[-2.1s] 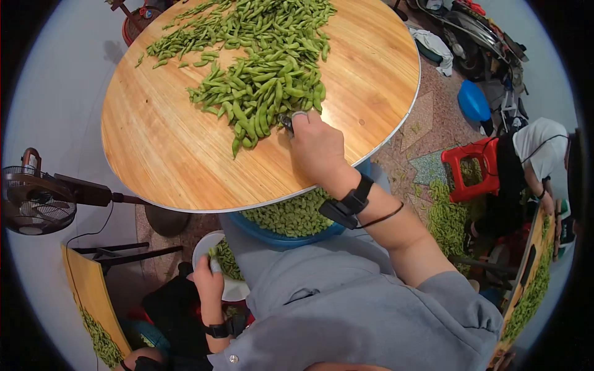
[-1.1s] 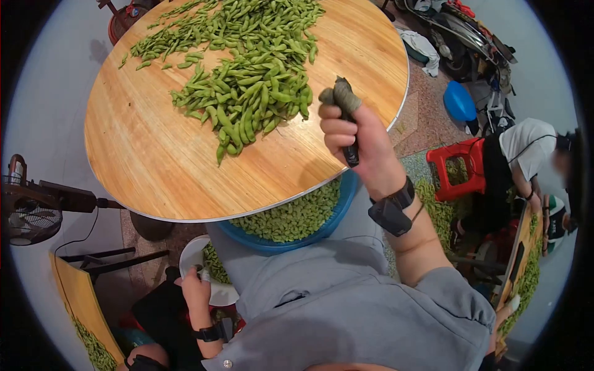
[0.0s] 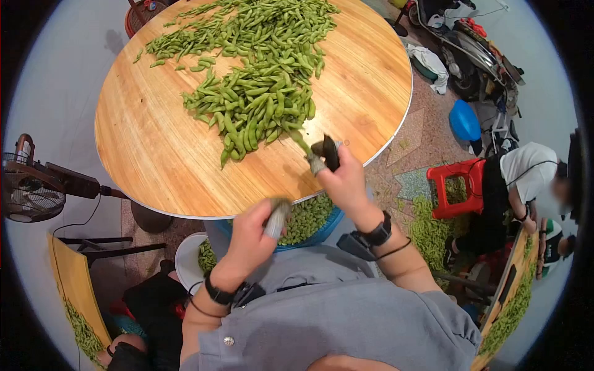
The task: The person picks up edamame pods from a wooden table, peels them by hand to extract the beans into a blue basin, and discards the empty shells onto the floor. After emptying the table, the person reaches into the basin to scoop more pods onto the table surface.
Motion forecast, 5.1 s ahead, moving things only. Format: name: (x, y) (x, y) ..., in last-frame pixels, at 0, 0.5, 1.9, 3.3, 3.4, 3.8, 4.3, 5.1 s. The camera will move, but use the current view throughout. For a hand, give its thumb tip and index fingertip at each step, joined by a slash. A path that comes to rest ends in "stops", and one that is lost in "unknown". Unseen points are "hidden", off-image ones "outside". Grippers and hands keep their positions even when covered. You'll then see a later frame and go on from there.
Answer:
small black peeling knife: (330, 153) (315, 132) (304, 205) (306, 220) (306, 216) (302, 220) (290, 226) (292, 230)
green edamame pod: (301, 142) (259, 159) (288, 201) (292, 225) (295, 223) (286, 224) (283, 240) (284, 237)
left hand: (284, 218)/(286, 208) (268, 175)/(276, 166) (285, 220)/(285, 212) (291, 233)/(290, 222) (284, 229)/(284, 216) (279, 221)/(285, 233) (277, 253)/(286, 253) (281, 249)/(292, 243)
right hand: (313, 162)/(319, 148) (314, 141)/(315, 129) (309, 216)/(290, 206) (305, 229)/(295, 227) (304, 222)/(296, 220) (303, 226)/(293, 225) (292, 239)/(292, 223) (294, 241)/(296, 230)

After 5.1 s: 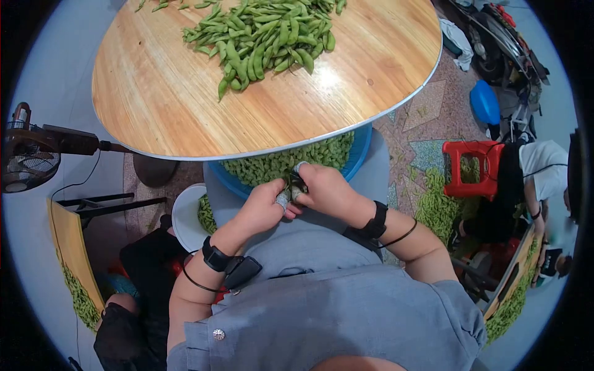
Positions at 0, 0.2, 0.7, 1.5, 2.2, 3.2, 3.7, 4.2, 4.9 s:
small black peeling knife: (298, 180) (310, 159) (318, 62) (299, 129) (300, 133) (316, 158) (308, 156) (312, 76) (336, 96)
green edamame pod: (289, 188) (262, 184) (192, 187) hidden hidden hidden hidden hidden hidden
green edamame pod: hidden hidden hidden (273, 122) (283, 133) (298, 164) (284, 175) hidden hidden
green edamame pod: hidden hidden hidden (294, 70) (294, 70) (294, 70) (294, 70) (293, 69) (308, 127)
left hand: (284, 202)/(297, 196) (257, 198)/(268, 185) (204, 207)/(202, 192) (271, 140)/(281, 132) (267, 152)/(269, 137) (279, 189)/(288, 186) (270, 198)/(270, 191) (184, 225)/(180, 210) (294, 127)/(311, 134)
right hand: (299, 193)/(303, 181) (319, 170)/(320, 158) (314, 72)/(330, 65) (308, 147)/(290, 118) (303, 145)/(278, 126) (306, 176)/(312, 154) (314, 167)/(317, 159) (307, 87)/(315, 78) (323, 105)/(312, 105)

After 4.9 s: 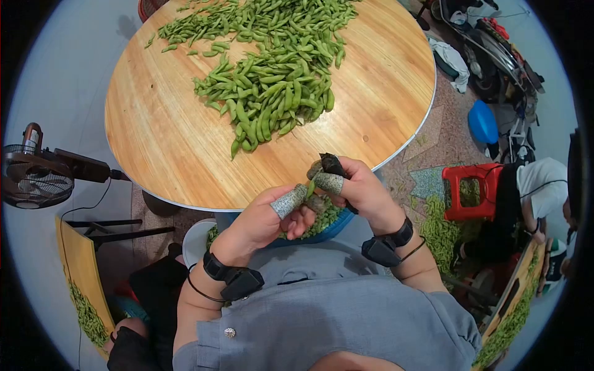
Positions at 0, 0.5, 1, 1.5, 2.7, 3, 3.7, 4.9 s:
small black peeling knife: (332, 167) (311, 186) (310, 192) (322, 179) (311, 184) (308, 197) (323, 141) (292, 124)
green edamame pod: (310, 188) (293, 182) (291, 191) (300, 196) (298, 194) (275, 188) (285, 181) hidden
left hand: (298, 193)/(312, 198) (286, 196)/(291, 192) (284, 200)/(283, 196) (287, 203)/(300, 203) (283, 209)/(295, 201) (270, 202)/(274, 190) (271, 190)/(277, 177) (207, 254)/(200, 242)
right hand: (321, 177)/(313, 174) (314, 200)/(296, 174) (310, 204)/(289, 183) (317, 188)/(307, 189) (307, 202)/(315, 188) (307, 209)/(306, 192) (308, 152)/(321, 152) (291, 135)/(302, 129)

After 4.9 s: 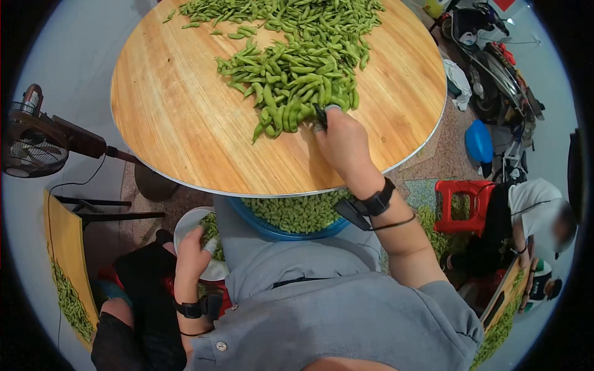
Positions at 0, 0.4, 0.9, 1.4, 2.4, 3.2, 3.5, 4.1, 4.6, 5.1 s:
small black peeling knife: (320, 116) (363, 149) (336, 176) (334, 186) (340, 190) (317, 213) (312, 214) (335, 160) (348, 121) (346, 173)
green edamame pod: hidden (325, 147) (299, 169) (319, 176) (320, 184) (305, 222) (301, 220) (216, 224) hidden hidden
green edamame pod: hidden hidden hidden hidden hidden hidden hidden hidden (325, 116) (316, 175)
left hand: (209, 242)/(202, 228) (306, 200)/(316, 188) (301, 184)/(304, 176) (314, 189)/(314, 182) (313, 194)/(312, 191) (293, 231)/(302, 232) (290, 228)/(301, 226) (216, 234)/(221, 221) (259, 214)/(262, 198) (315, 195)/(320, 186)
right hand: (317, 126)/(329, 121) (344, 154)/(342, 153) (336, 189)/(325, 170) (340, 202)/(327, 180) (343, 207)/(323, 185) (317, 227)/(323, 211) (315, 222)/(320, 211) (329, 167)/(335, 160) (343, 123)/(350, 120) (340, 188)/(330, 163)

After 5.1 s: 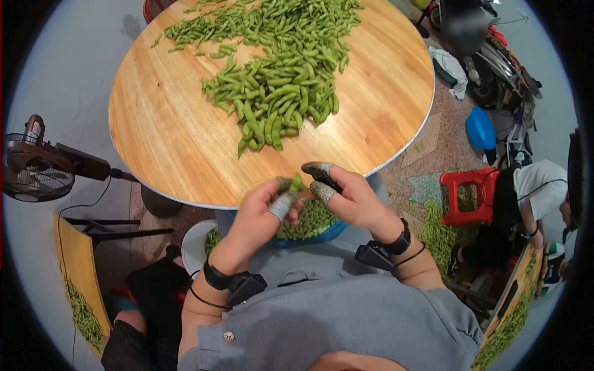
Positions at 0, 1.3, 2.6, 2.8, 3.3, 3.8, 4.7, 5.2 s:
small black peeling knife: (324, 179) (314, 202) (309, 215) (300, 216) (285, 147) (304, 198) (334, 209) (333, 226)
green edamame pod: (296, 184) (299, 196) (291, 215) (282, 217) hidden hidden hidden hidden
green edamame pod: hidden hidden hidden hidden hidden (273, 198) (311, 207) (316, 227)
left hand: (296, 202)/(301, 194) (296, 211)/(294, 209) (279, 227)/(278, 221) (285, 227)/(285, 221) (201, 252)/(198, 243) (270, 214)/(275, 205) (303, 221)/(309, 214) (305, 239)/(310, 228)
right hand: (318, 194)/(308, 170) (315, 209)/(295, 199) (310, 223)/(316, 212) (304, 229)/(309, 218) (282, 161)/(287, 152) (296, 214)/(289, 199) (336, 222)/(322, 211) (332, 235)/(317, 225)

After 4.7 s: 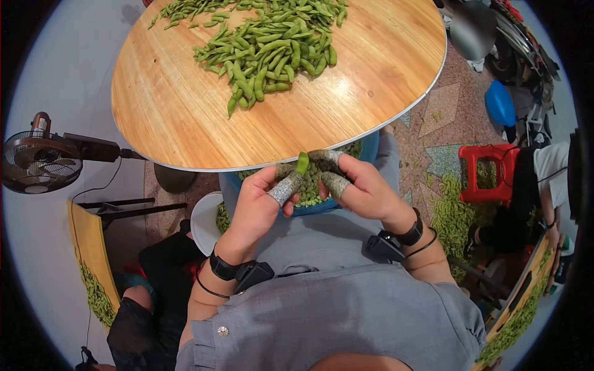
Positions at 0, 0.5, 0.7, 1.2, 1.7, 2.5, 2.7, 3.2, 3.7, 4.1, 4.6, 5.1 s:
small black peeling knife: (329, 168) (325, 186) (317, 198) (310, 103) (312, 108) (297, 170) (308, 172) (298, 170) (298, 170) (302, 175) (297, 183) (302, 180)
green edamame pod: (302, 165) (305, 188) (300, 203) (214, 211) hidden hidden hidden hidden hidden hidden hidden hidden
green edamame pod: hidden hidden hidden hidden (280, 104) (275, 157) (284, 161) (281, 168) (283, 164) (290, 168) (279, 170) (287, 200)
left hand: (294, 181)/(301, 174) (293, 202)/(299, 189) (286, 205)/(297, 208) (215, 224)/(214, 211) (254, 193)/(264, 176) (274, 174)/(280, 167) (281, 178)/(287, 175) (276, 194)/(274, 179) (275, 186)/(278, 173) (278, 190)/(274, 182) (278, 190)/(270, 179) (273, 205)/(280, 200)
right hand: (330, 182)/(315, 170) (323, 197)/(306, 185) (320, 200)/(300, 194) (300, 115)/(308, 101) (289, 114)/(297, 103) (305, 186)/(292, 169) (312, 194)/(301, 180) (299, 178)/(280, 170) (299, 183)/(286, 172) (305, 189)/(290, 178) (295, 192)/(283, 184) (296, 190)/(298, 188)

